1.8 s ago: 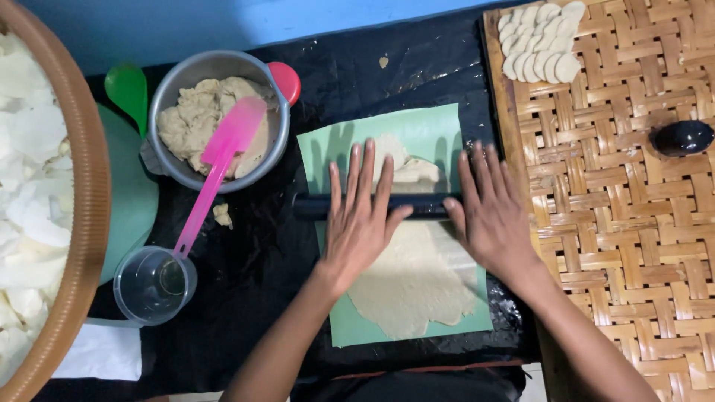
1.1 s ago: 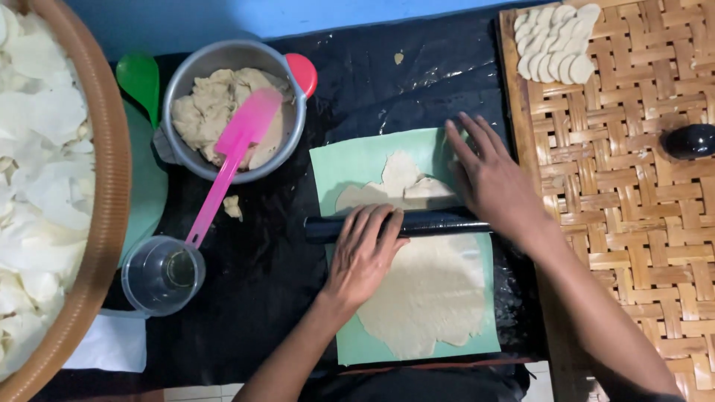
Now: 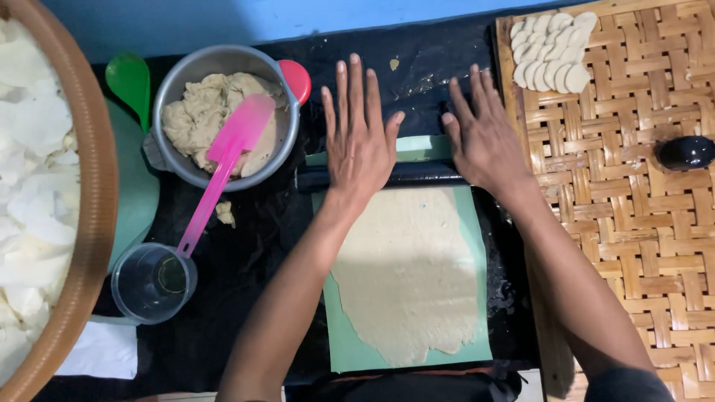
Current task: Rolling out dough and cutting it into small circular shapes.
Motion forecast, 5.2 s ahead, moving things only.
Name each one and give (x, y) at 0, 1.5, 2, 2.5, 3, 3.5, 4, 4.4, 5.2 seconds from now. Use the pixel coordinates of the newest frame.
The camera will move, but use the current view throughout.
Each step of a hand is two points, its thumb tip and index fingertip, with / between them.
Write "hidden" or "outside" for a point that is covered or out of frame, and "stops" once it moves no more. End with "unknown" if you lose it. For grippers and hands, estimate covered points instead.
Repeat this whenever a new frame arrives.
black rolling pin: (400, 175) (391, 150) (393, 153) (404, 186) (401, 178) (403, 211) (406, 225) (413, 219) (390, 185)
green mat with a sheet of dough: (404, 255) (404, 255) (404, 255) (404, 255) (404, 255) (404, 255) (404, 255) (400, 257) (381, 231)
left hand: (401, 116)/(369, 74) (397, 171)/(388, 126) (400, 173)/(386, 133) (402, 230)/(403, 188) (397, 142)/(364, 104) (407, 212)/(384, 171) (389, 240)/(392, 203) (393, 236)/(398, 203) (394, 167)/(371, 123)
right hand: (447, 115)/(456, 79) (454, 61)/(459, 47) (436, 89)/(444, 74) (459, 174)/(472, 129) (441, 119)/(453, 85) (456, 196)/(471, 152) (480, 246)/(494, 205) (453, 148)/(452, 131) (446, 139)/(468, 93)

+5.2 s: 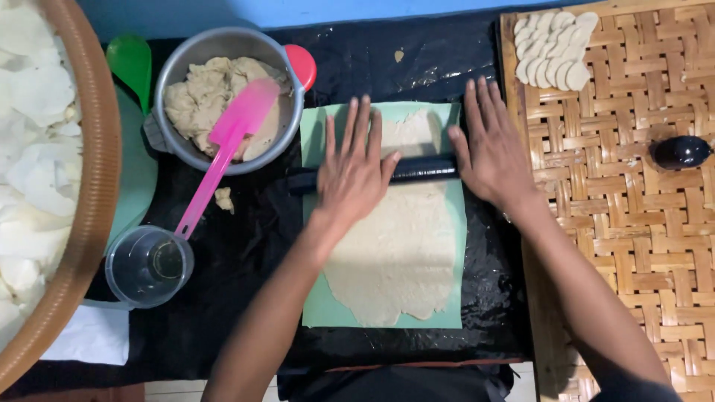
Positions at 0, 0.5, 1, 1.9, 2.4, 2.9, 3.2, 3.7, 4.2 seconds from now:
black rolling pin: (393, 172) (396, 216) (401, 195) (406, 273) (407, 274) (298, 220) (291, 215) (285, 209) (285, 209)
green mat with a sheet of dough: (383, 217) (383, 217) (383, 217) (383, 217) (397, 219) (433, 211) (434, 216) (432, 222) (440, 222)
small black round cutter: (680, 152) (680, 152) (680, 152) (680, 152) (680, 152) (680, 152) (680, 152) (707, 161) (471, 196)
left hand: (400, 152)/(378, 108) (399, 244)/(386, 202) (399, 160)/(370, 117) (391, 297)/(386, 271) (380, 321)/(368, 281) (301, 245)/(272, 228) (314, 229)/(287, 212) (357, 128)/(341, 105) (362, 128)/(358, 110)
right hand: (452, 127)/(475, 82) (464, 232)/(481, 189) (456, 144)/(477, 106) (483, 274)/(485, 254) (472, 121)/(468, 99) (514, 106)/(504, 92) (541, 109)/(545, 79) (670, 171)/(693, 147) (459, 204)/(489, 169)

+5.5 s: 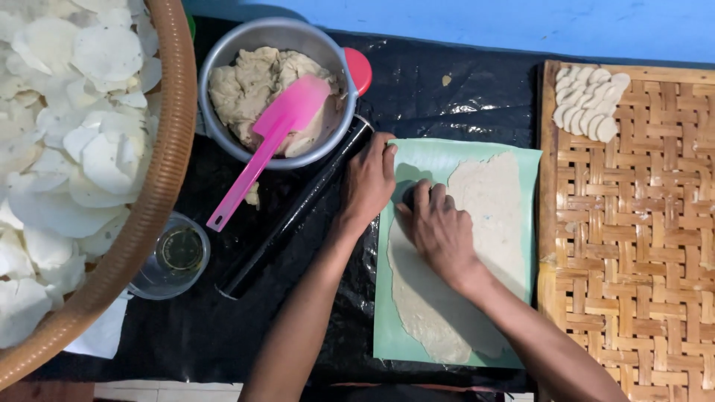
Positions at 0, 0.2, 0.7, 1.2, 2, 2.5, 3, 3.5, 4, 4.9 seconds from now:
green mat with a sheet of dough: (456, 250) (458, 250) (456, 249) (456, 245) (458, 249) (457, 248) (459, 251) (456, 251) (457, 257) (450, 223)
small black round cutter: (413, 198) (421, 196) (445, 205) (438, 196) (471, 186) (468, 183) (506, 176) (490, 173) (499, 176) (415, 200)
left hand: (394, 148)/(391, 141) (393, 147)/(390, 138) (389, 144)/(387, 136) (389, 144)/(387, 136) (390, 144)/(390, 136) (391, 145)/(390, 137) (392, 145)/(389, 137) (391, 146)/(389, 139) (394, 150)/(392, 142) (393, 123)/(395, 101)
right hand: (397, 209)/(425, 188) (412, 205)/(438, 190) (431, 216)/(458, 198) (422, 206)/(447, 192) (451, 197)/(482, 187) (444, 191)/(472, 180) (485, 181)/(518, 172) (474, 175)/(503, 170) (486, 173)/(510, 172) (405, 209)/(428, 189)

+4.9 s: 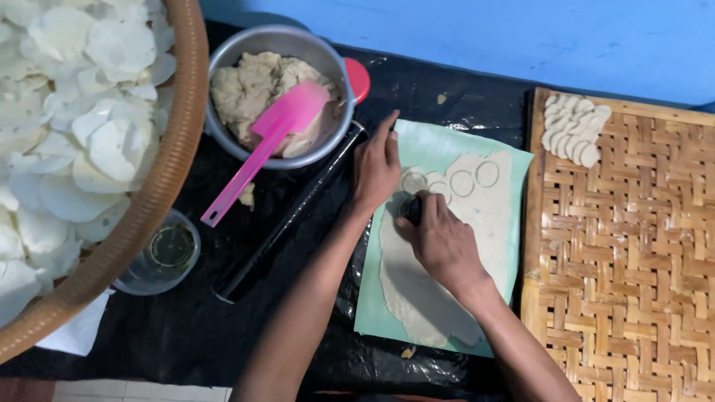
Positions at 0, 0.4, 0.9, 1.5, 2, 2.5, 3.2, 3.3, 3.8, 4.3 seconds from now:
green mat with a sheet of dough: (442, 234) (439, 231) (447, 239) (451, 243) (451, 238) (452, 238) (456, 243) stops
small black round cutter: (412, 210) (395, 205) (406, 211) (452, 241) (431, 216) (428, 216) (477, 214) (469, 215) (461, 216) (462, 215)
left hand: (392, 135)/(394, 115) (394, 131)/(395, 127) (398, 132)/(396, 137) (398, 136)/(396, 138) (400, 131)/(398, 133) (402, 131)/(400, 136) stops
right hand: (400, 219)/(423, 200) (380, 211)/(408, 196) (396, 217)/(416, 204) (438, 249)/(463, 231) (417, 224)/(444, 212) (414, 222)/(442, 212) (462, 220)/(490, 207) (454, 222)/(481, 208) (447, 221)/(473, 215) (453, 220)/(480, 210)

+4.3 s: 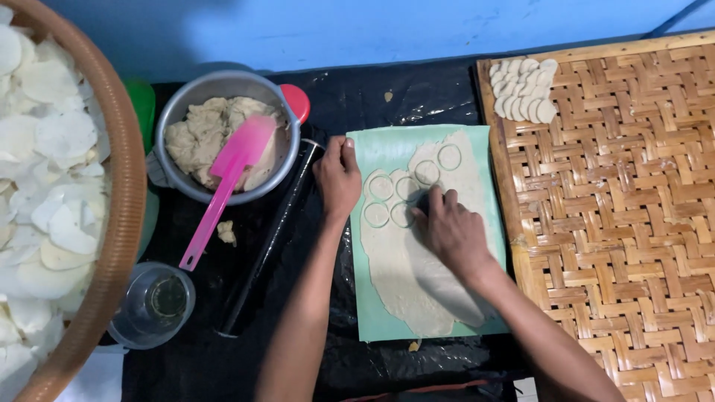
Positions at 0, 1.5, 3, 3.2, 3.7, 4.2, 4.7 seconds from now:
green mat with a sheet of dough: (427, 230) (427, 232) (417, 228) (418, 229) (422, 234) (414, 209) (413, 196)
small black round cutter: (425, 203) (463, 179) (455, 162) (456, 162) (498, 207) (479, 217) (373, 214)
left hand: (349, 142)/(350, 147) (351, 148)/(352, 145) (344, 145)/(343, 135) (344, 145)/(343, 136) (348, 148)/(347, 143) (336, 137)/(337, 128) (338, 128)/(336, 111)
right hand: (417, 211)/(441, 194) (453, 180)/(476, 178) (442, 167)/(467, 157) (447, 163)/(470, 157) (489, 206)/(509, 205) (473, 212)/(489, 207) (362, 228)/(383, 201)

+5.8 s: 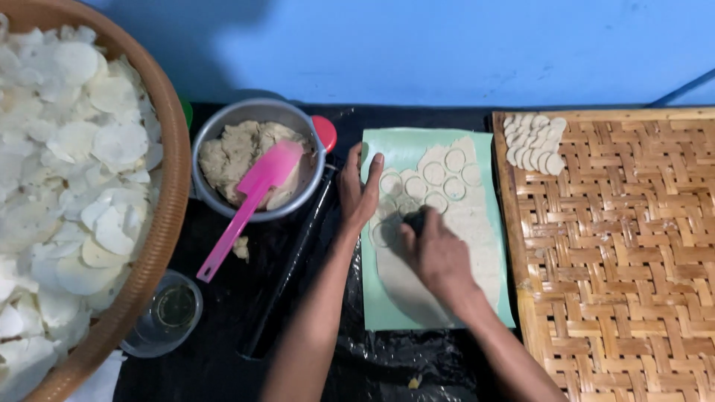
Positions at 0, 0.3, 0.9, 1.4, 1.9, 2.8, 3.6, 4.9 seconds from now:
small black round cutter: (416, 221) (404, 250) (383, 251) (397, 251) (408, 229) (404, 230) (434, 222) (448, 217)
right hand: (399, 230)/(420, 218) (394, 260)/(415, 237) (374, 260)/(394, 243) (386, 259)/(407, 238) (399, 242)/(415, 216) (395, 239)/(411, 219) (420, 231)/(446, 212) (433, 221)/(454, 214)

